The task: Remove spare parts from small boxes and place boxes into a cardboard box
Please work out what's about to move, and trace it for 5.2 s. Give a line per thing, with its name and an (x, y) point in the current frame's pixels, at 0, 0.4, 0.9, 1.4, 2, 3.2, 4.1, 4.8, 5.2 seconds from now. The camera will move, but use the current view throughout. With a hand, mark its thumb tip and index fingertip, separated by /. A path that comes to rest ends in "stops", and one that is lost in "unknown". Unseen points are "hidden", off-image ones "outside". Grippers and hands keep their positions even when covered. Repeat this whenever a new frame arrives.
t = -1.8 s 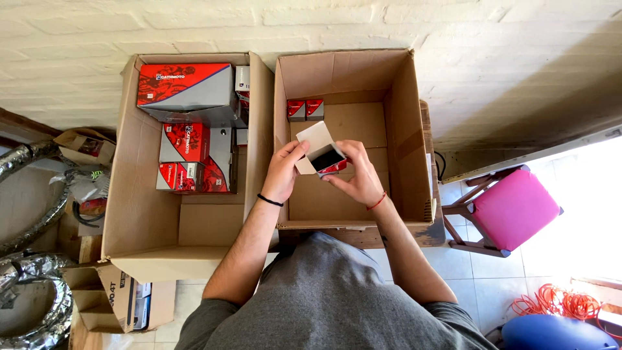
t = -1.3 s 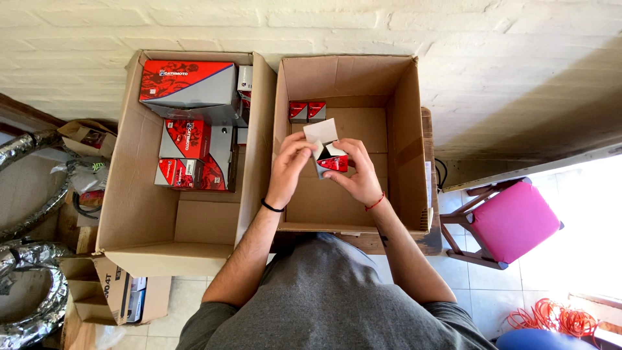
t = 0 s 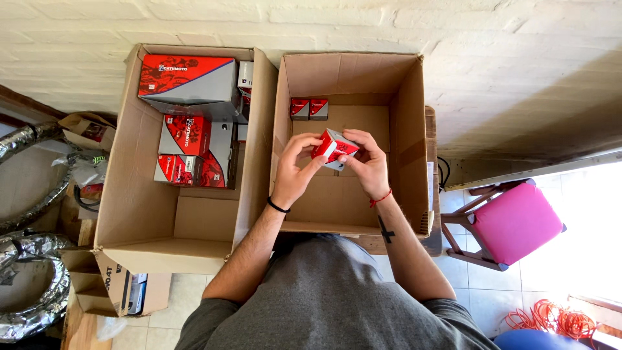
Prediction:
small red and grey parts box: (334, 149) (335, 150) (331, 150) (337, 145) (315, 137) (302, 134) (300, 130) stops
left hand: (328, 155)/(321, 142) (322, 151)/(315, 144) (318, 146)/(315, 134) (338, 163)/(329, 125) (316, 146)/(300, 116) (288, 151)/(281, 131) (287, 149)/(285, 134) (229, 208)/(236, 202) (202, 347)/(207, 343)
right hand: (338, 158)/(346, 134) (337, 160)/(344, 136) (334, 159)/(339, 136) (340, 147)/(346, 128) (324, 153)/(324, 130) (305, 138)/(314, 139) (326, 157)/(321, 146) (345, 248)/(339, 244) (342, 286)/(339, 284)

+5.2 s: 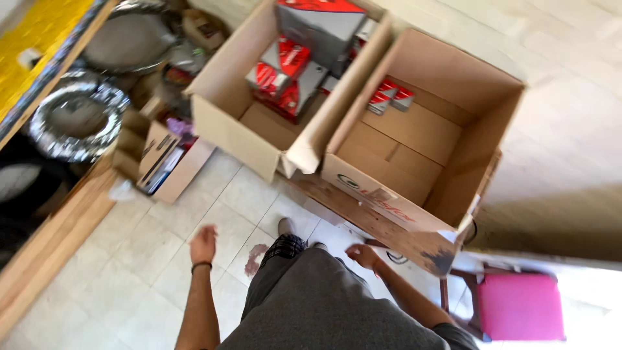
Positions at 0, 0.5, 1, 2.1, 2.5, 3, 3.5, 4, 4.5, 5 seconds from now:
left hand: (210, 226)/(214, 226) (202, 315)/(208, 317) (101, 291)/(110, 285) (6, 290)/(21, 291) outside outside outside outside outside outside
right hand: (346, 253)/(344, 252) (315, 248)/(315, 249) (243, 250)/(238, 246) (9, 196)/(12, 199) outside outside outside outside outside outside

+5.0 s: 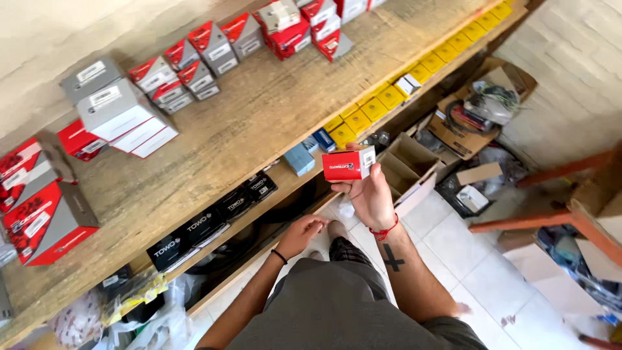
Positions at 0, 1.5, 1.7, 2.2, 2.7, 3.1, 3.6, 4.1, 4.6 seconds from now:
small red and grey parts box: (348, 163) outside outside outside outside outside outside outside outside
left hand: (320, 225)/(326, 223) outside outside outside outside outside outside outside outside
right hand: (382, 167)/(349, 147) outside outside outside outside outside outside outside outside

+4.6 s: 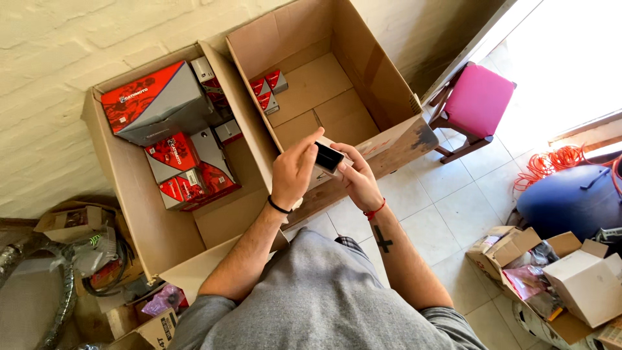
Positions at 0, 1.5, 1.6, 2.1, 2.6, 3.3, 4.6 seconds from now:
small red and grey parts box: (329, 158) (314, 67) (312, 69) (310, 84) (309, 95) (304, 96) (300, 87)
small black spare part: (328, 158) (306, 75) (299, 69) (288, 90) (290, 84) (299, 91) hidden
left hand: (314, 144)/(323, 129) (309, 82)/(291, 52) (306, 73)/(276, 57) (276, 91)/(292, 88) (299, 92)/(288, 67) (305, 95)/(298, 71) (292, 84)/(290, 74)
right hand: (337, 161)/(330, 139) (327, 68)/(323, 61) (325, 69)/(322, 61) (322, 83)/(319, 76) (314, 91)/(307, 85) (311, 88)/(301, 85) (309, 74)/(294, 79)

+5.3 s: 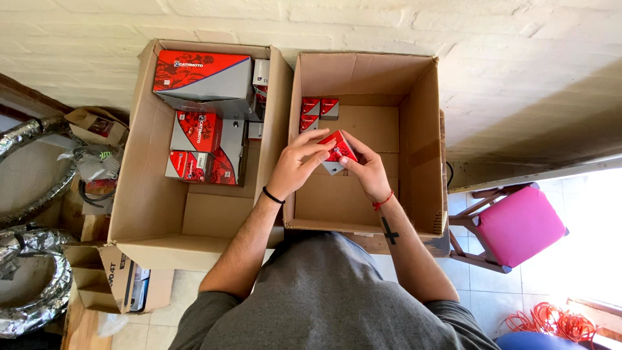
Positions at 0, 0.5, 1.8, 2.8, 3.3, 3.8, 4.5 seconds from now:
small red and grey parts box: (336, 153) (337, 137) (327, 127) (325, 131) (325, 125) stops
left hand: (329, 153)/(335, 144) (329, 144)/(319, 119) (309, 154)/(312, 155) (307, 155)/(311, 156) (308, 152)/(312, 153) (282, 181)/(290, 177) outside
right hand: (338, 159)/(343, 132) (336, 154)/(340, 135) (329, 133)/(336, 132) (333, 132)/(341, 122) (349, 141)/(342, 135) (326, 252)/(316, 247) (322, 274)/(325, 272)

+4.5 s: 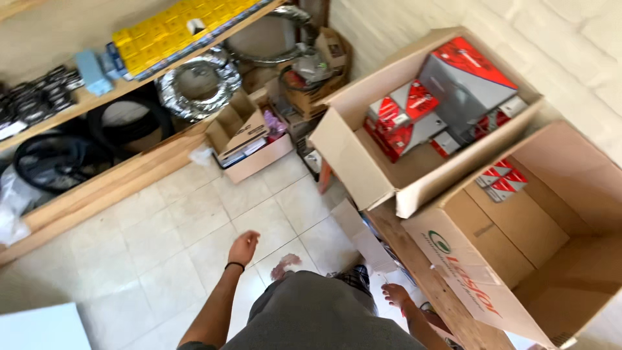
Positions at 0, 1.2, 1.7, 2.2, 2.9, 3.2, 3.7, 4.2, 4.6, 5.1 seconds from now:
left hand: (256, 234)/(260, 236) (152, 259)/(158, 261) (115, 226)/(123, 229) (43, 180)/(53, 180) (60, 165)/(70, 170) (62, 154)/(70, 158) (61, 146)/(71, 149) (63, 147)/(73, 151) (59, 145)/(70, 150) (8, 85)/(17, 81)
right hand: (380, 284)/(379, 286) (233, 187)/(237, 190) (142, 144)/(142, 149) (10, 54)/(3, 54) outside outside outside outside outside outside

